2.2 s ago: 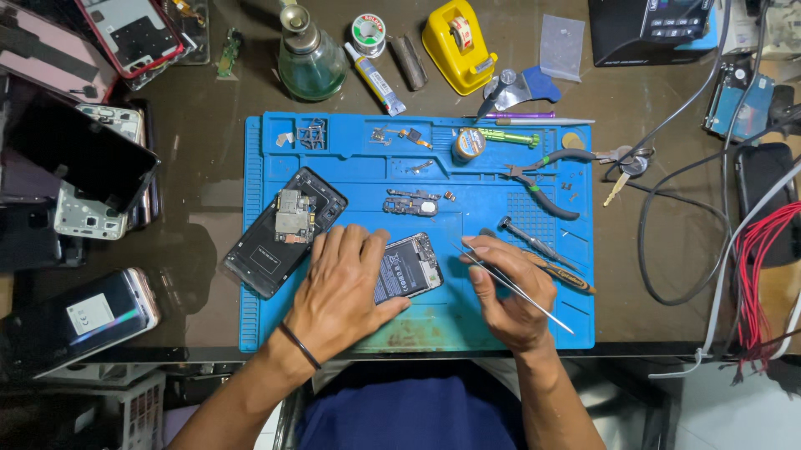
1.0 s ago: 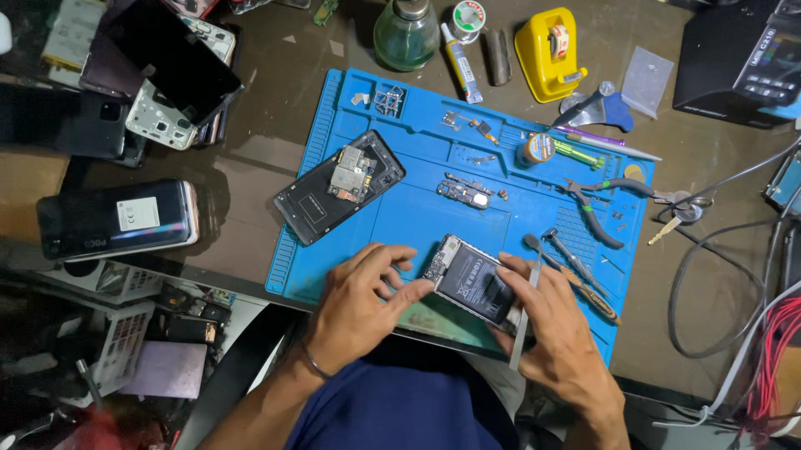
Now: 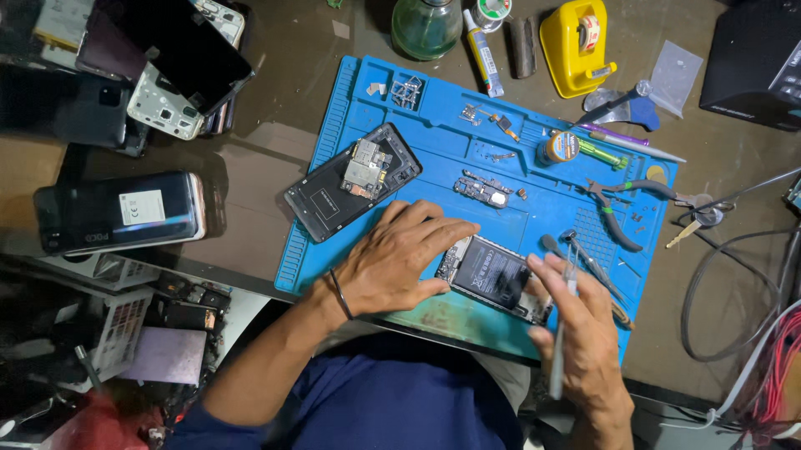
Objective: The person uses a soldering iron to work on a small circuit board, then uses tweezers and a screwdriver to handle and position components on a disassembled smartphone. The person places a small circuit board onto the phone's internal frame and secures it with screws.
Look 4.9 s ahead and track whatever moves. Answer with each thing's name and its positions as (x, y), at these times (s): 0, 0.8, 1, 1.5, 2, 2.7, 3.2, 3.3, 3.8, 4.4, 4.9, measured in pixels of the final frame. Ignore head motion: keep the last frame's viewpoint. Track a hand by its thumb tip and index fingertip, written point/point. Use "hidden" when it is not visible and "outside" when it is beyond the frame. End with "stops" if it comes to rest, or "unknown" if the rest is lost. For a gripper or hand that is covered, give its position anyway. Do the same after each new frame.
opened smartphone frame with battery: (496, 276) (515, 271) stops
metal tweezers: (563, 323) (522, 323) (537, 324) (520, 327) (516, 326) (513, 327) (511, 328) (510, 328) (510, 330) (524, 332) (524, 335)
left hand: (446, 292)/(477, 228) (452, 265)/(458, 257) (450, 264)/(459, 259) (453, 266)/(460, 259) (451, 264)/(460, 259) (448, 263)/(463, 261) (448, 266)/(463, 259) (448, 267)/(463, 260) stops
right hand: (531, 332)/(545, 278) (494, 303)/(500, 290) (502, 302)/(507, 290) (482, 296)/(488, 288) (482, 295)/(486, 288) (481, 294)/(487, 286) (480, 294)/(485, 286) (479, 294)/(484, 286) (480, 295)/(484, 288) (488, 301)/(494, 295) (490, 304)/(496, 296)

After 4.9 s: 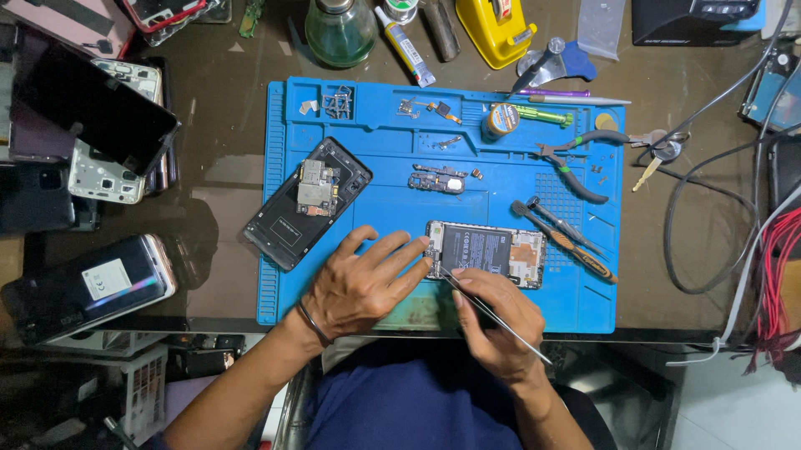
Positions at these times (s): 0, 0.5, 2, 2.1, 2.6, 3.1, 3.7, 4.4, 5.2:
metal tweezers: (497, 318) (499, 280) (521, 303) (521, 304) (534, 293) (501, 268) (455, 265) (475, 300) (576, 266)
small black circuit board module: (436, 183) (436, 183) (439, 179) (441, 178) (457, 232) (462, 248) (423, 247) (430, 248) (432, 251)
left hand: (414, 272)/(426, 261) (336, 244)/(346, 224) (422, 185)/(420, 186) (410, 177)/(415, 194) (446, 248)/(448, 247) (389, 246)/(402, 232) (382, 264)/(416, 258) (399, 266)/(422, 257) (405, 290)/(438, 252)
right hand: (459, 294)/(462, 286) (470, 283)/(478, 247) (494, 286)/(502, 264) (495, 286)/(502, 265) (471, 287)/(505, 245) (454, 276)/(467, 241) (431, 278)/(424, 244) (449, 289)/(447, 277) (550, 265)/(563, 233)

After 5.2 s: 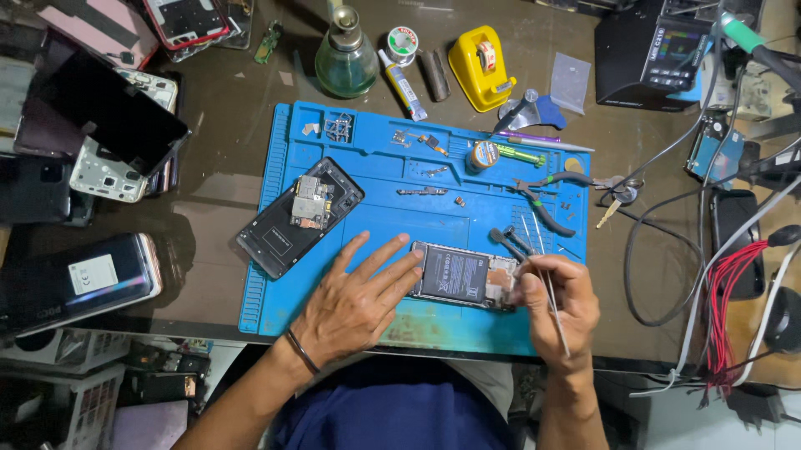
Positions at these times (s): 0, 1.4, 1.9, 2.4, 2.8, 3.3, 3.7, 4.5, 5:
metal tweezers: (547, 285) (532, 228) (545, 237) stops
silver precision screwdriver: (523, 245) (540, 251) (598, 249) (527, 209) (468, 180) (458, 178) (461, 179) (490, 245) (498, 251)
left hand: (389, 304)/(423, 268) (416, 281)/(420, 249) (416, 282)/(417, 245) (417, 282)/(416, 245) (415, 275)/(419, 243) (406, 269)/(415, 243) (405, 265)/(412, 242) (419, 246)/(424, 235) (411, 215)/(410, 214)
right hand: (524, 285)/(537, 258) (534, 251)/(540, 246) (595, 244)/(601, 242) (513, 216)/(562, 191) (456, 184)/(490, 165) (446, 181)/(474, 165) (448, 183)/(477, 169) (489, 247)/(519, 231) (494, 253)/(526, 242)

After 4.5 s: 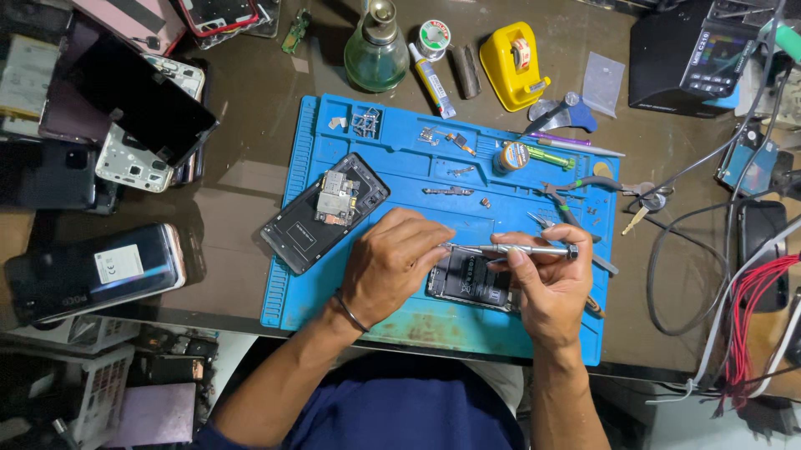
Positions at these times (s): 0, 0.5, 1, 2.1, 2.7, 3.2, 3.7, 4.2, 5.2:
silver precision screwdriver: (519, 250) (526, 256) (523, 268) (516, 287) (500, 189) (510, 190) (525, 188) (526, 191) (532, 193)
left hand: (446, 247)/(452, 237) (438, 216)/(437, 215) (441, 177)/(438, 181) (444, 268)/(442, 262) (419, 219)/(416, 216) (437, 183)/(438, 178) (461, 179)/(461, 167) stops
right hand: (517, 252)/(549, 236) (522, 258)/(555, 247) (513, 272)/(548, 261) (510, 294)/(541, 289) (492, 190)/(514, 186) (504, 191)/(529, 189) (520, 190)/(546, 190) (520, 190)/(547, 191) (525, 194)/(550, 198)

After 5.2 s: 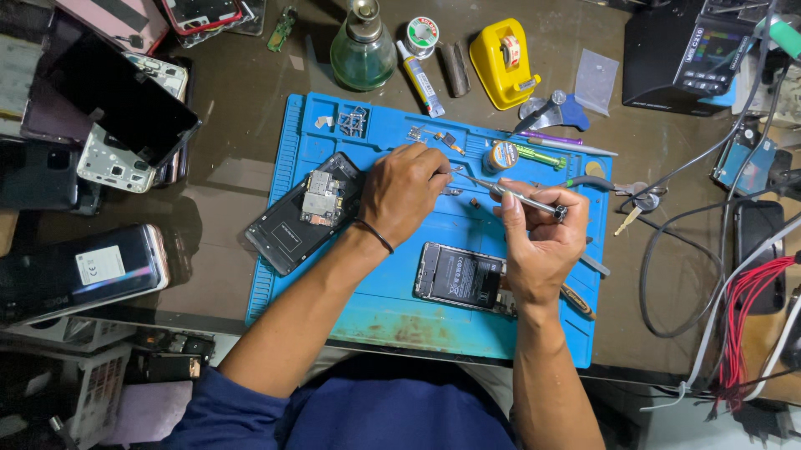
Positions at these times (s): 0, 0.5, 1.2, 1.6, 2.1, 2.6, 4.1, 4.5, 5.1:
silver precision screwdriver: (516, 195) (510, 197) (517, 195) (521, 195) (526, 201) (497, 296) (449, 278) (440, 287) (495, 243)
left hand: (444, 177)/(444, 172) (444, 175)/(445, 171) (455, 176)/(448, 173) (458, 177)/(450, 174) (457, 194)/(456, 166) (399, 256)/(416, 254) (400, 295)/(417, 285) stops
right hand: (509, 196)/(535, 199) (504, 198)/(531, 199) (514, 195)/(540, 196) (519, 194)/(544, 195) (524, 204)/(551, 203) (486, 301)/(516, 294) (438, 284)/(435, 256) (437, 292)/(419, 261) (464, 243)/(485, 219)

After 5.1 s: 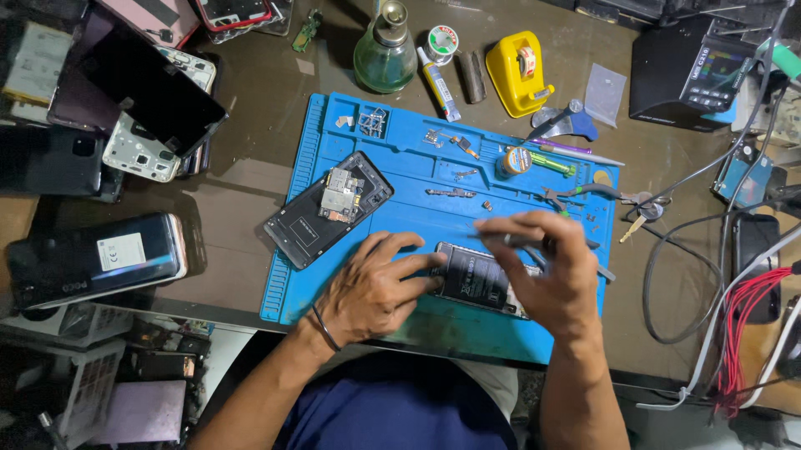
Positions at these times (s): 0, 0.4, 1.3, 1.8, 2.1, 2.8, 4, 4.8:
silver precision screwdriver: (516, 240) (498, 175) (514, 264) (509, 290) (510, 292) (511, 299) (465, 285) (458, 301)
left hand: (415, 286)/(435, 283) (409, 284)/(439, 281) (434, 267)/(431, 243) (443, 274)/(441, 259) (440, 270)/(442, 267) (440, 273)/(436, 272) (429, 288)/(443, 254) (425, 292)/(439, 260)
right hand: (484, 239)/(507, 216) (487, 177)/(510, 166) (510, 271)/(543, 267) (510, 298)/(541, 300) (507, 300)/(541, 301) (503, 308)/(535, 310) (457, 286)/(455, 274) (440, 298)/(435, 287)

